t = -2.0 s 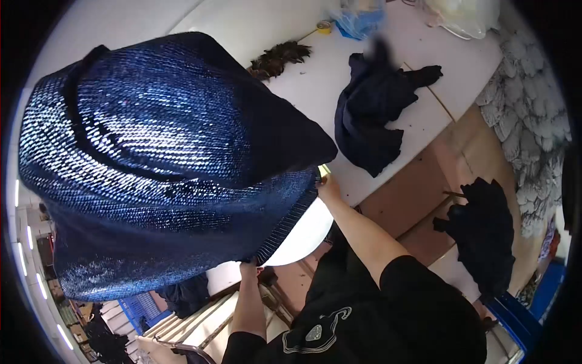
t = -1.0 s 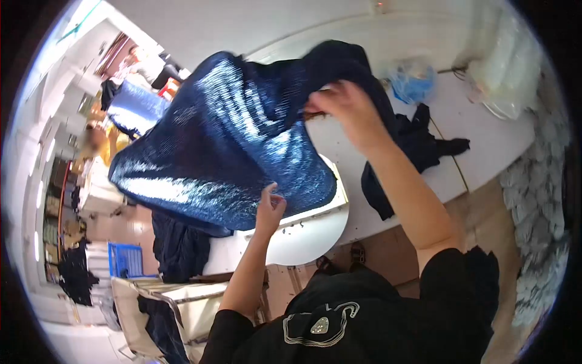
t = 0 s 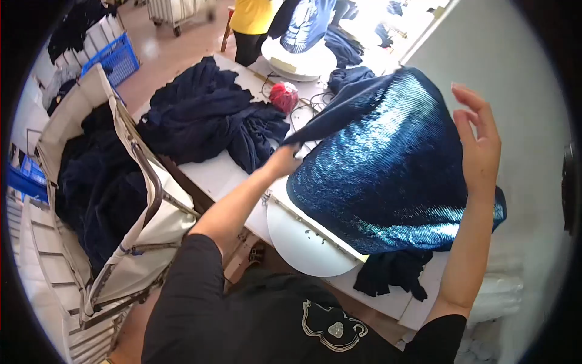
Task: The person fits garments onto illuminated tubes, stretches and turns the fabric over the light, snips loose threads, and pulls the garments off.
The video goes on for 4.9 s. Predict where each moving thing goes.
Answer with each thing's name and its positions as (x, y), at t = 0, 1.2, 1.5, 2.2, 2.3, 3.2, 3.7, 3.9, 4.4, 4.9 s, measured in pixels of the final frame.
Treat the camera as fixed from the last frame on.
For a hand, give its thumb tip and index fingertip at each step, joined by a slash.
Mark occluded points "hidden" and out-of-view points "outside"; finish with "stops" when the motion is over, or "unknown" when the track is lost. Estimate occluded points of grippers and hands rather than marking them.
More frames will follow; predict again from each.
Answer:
navy knit sweater: (387, 168) (385, 165) (384, 169) (386, 181) (384, 175) (374, 177) (382, 181) (370, 179) (374, 185) (383, 192)
twin light-tube stand with round base: (318, 227) (318, 227) (318, 227) (318, 227) (318, 227) (318, 227) (323, 225) (317, 225) (325, 225) (337, 233)
left hand: (300, 156)/(300, 149) (289, 182)/(284, 173) (288, 189)/(287, 181) (308, 138)/(314, 132) (320, 133)/(327, 128) (308, 152)/(308, 144) (353, 169)/(347, 119) unknown
right hand: (457, 110)/(457, 92) (440, 76)/(436, 70) (441, 92)/(440, 88) (352, 198)/(359, 186) (370, 178)/(378, 166) (360, 178)/(366, 172) (383, 160)/(374, 147) (372, 163)/(366, 151) (366, 180)/(368, 167) (443, 239)/(451, 237)

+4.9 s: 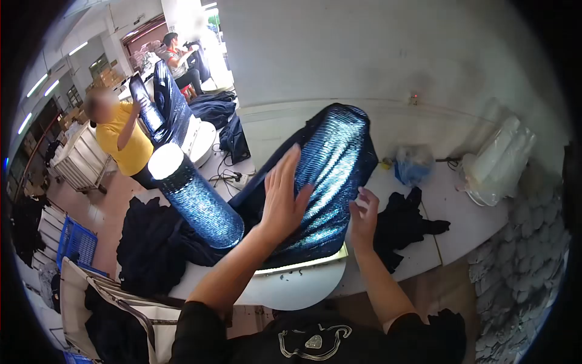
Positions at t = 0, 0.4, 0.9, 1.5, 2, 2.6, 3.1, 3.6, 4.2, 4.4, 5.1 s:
navy knit sweater: (273, 214) (290, 209) (294, 204) (281, 223) (276, 228) (279, 238) (285, 239) (286, 238) (286, 241) (284, 239) (291, 246)
left hand: (307, 189)/(302, 160) (298, 221)/(299, 218) (316, 220)/(314, 205) (306, 231)/(306, 229) (302, 236)/(300, 235) (271, 263)/(270, 260) (236, 287)/(237, 285) (263, 278)/(264, 270) (260, 282)/(261, 270) (258, 282)/(259, 271) (214, 248)/(212, 246)
right hand: (352, 203)/(361, 192) (349, 208)/(353, 205) (349, 246)/(346, 246) (345, 254)/(343, 255) (344, 256)/(342, 259) (326, 311)/(322, 309) (338, 222)/(335, 209) (337, 254)/(332, 243) (334, 264)/(331, 255) (336, 263)/(333, 253) (347, 211)/(358, 204)

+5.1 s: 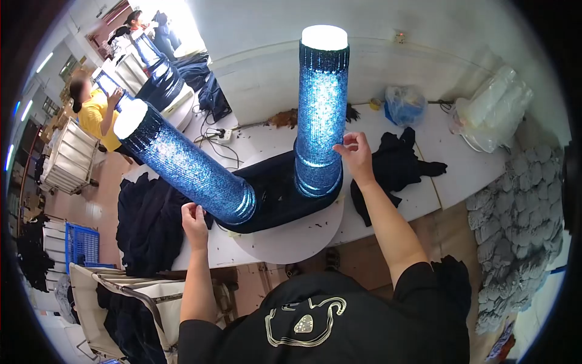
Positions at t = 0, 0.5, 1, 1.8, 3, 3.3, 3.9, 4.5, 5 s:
navy knit sweater: (277, 191) (280, 191) (290, 192) (284, 190) (256, 137) (256, 132) (253, 133) (249, 136) (237, 134)
left hand: (199, 207)/(197, 206) (197, 206)/(197, 207) (198, 206)/(198, 206) (190, 204)/(191, 203) (193, 233)/(195, 234) (251, 219)/(247, 203) (246, 200)/(249, 188) (254, 214)/(257, 202) (255, 219)/(257, 209)
right hand: (334, 147)/(346, 139) (342, 142)/(343, 141) (338, 148)/(344, 143) (342, 128)/(347, 125) (401, 169)/(402, 169) (373, 136)/(373, 130) (372, 124)/(375, 121) (377, 126)/(379, 122) (390, 133)/(393, 128)

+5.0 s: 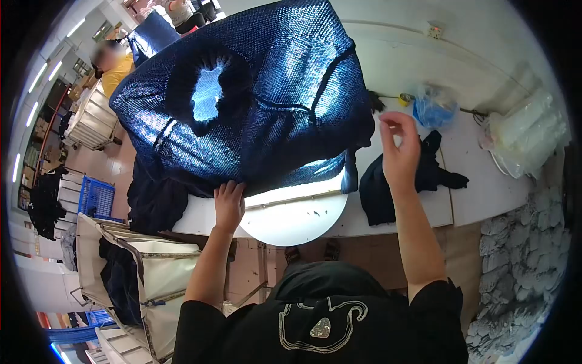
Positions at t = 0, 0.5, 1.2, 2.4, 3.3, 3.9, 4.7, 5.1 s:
navy knit sweater: (246, 109) (255, 103) (311, 125) stops
short yellow-green yarn strand: hidden hidden hidden hidden hidden outside (381, 314) (375, 278)
thin metal hook needle: hidden hidden hidden (339, 343) (339, 343) (339, 343) (339, 343) (353, 330)
left hand: (240, 195)/(243, 185) (245, 189)/(251, 181) (308, 242)/(313, 244) (387, 248)/(386, 247) (334, 232)/(333, 232) (340, 236)/(341, 235) (379, 304)/(375, 305) (366, 276)/(361, 275)

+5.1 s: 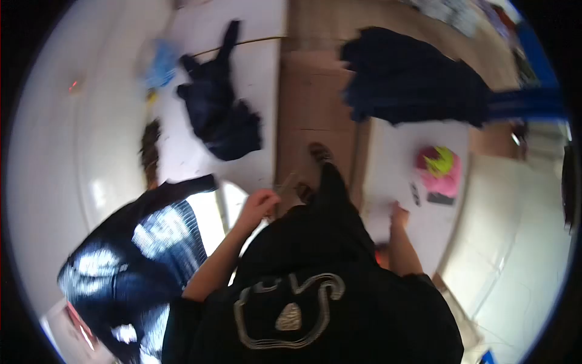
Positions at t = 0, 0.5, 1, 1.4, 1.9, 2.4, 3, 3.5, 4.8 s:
navy knit sweater: (132, 264) (132, 264) (132, 264) (132, 264) (132, 264) (135, 295) (136, 296) (135, 302) (131, 310)
short yellow-green yarn strand: (286, 183) (256, 208) hidden hidden hidden hidden hidden hidden hidden
thin metal hook needle: (371, 196) (323, 183) (247, 165) (126, 247) (126, 298) (120, 290) (123, 294) (117, 298) (116, 302)
left hand: (277, 198)/(277, 202) (255, 213)/(255, 216) (208, 240)/(210, 237) (175, 266)/(174, 263) (167, 297)/(166, 297) (141, 296)/(140, 297) (137, 295)/(136, 296) stops
right hand: (395, 202)/(395, 210) (396, 194)/(397, 200) (263, 156)/(258, 152) (146, 230)/(140, 230) (126, 287)/(124, 284) (127, 279)/(122, 276) (125, 281)/(121, 279) (121, 283)/(118, 282) (120, 287)/(117, 287)

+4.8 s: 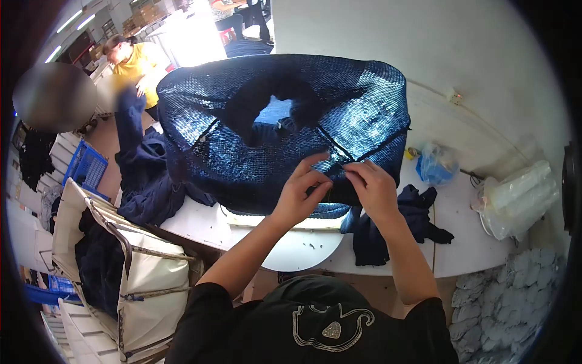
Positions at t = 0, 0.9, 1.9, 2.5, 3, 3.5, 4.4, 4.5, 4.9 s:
navy knit sweater: (286, 136) (269, 145) (289, 140) stops
short yellow-green yarn strand: hidden hidden (315, 186) (319, 187) (330, 171) (331, 169) (332, 169) (333, 170) (352, 182)
thin metal hook needle: (344, 166) hidden (342, 178) (348, 182) (352, 182) (347, 178) (353, 183) (357, 185) (390, 209)
left hand: (328, 187)/(328, 185) (313, 184)/(314, 179) (323, 166)/(323, 166) (327, 167)/(327, 170) (327, 172)/(326, 171) (325, 174)/(324, 171) (325, 171)/(325, 169) (325, 171)/(324, 170) (320, 171)/(322, 171)
right hand: (350, 174)/(350, 168) (346, 170)/(345, 163) (349, 182)/(345, 176) (355, 186)/(351, 182) (365, 190)/(361, 185) (357, 184)/(352, 178) (366, 193)/(364, 186) (370, 196)/(368, 190) (395, 220)/(395, 213)

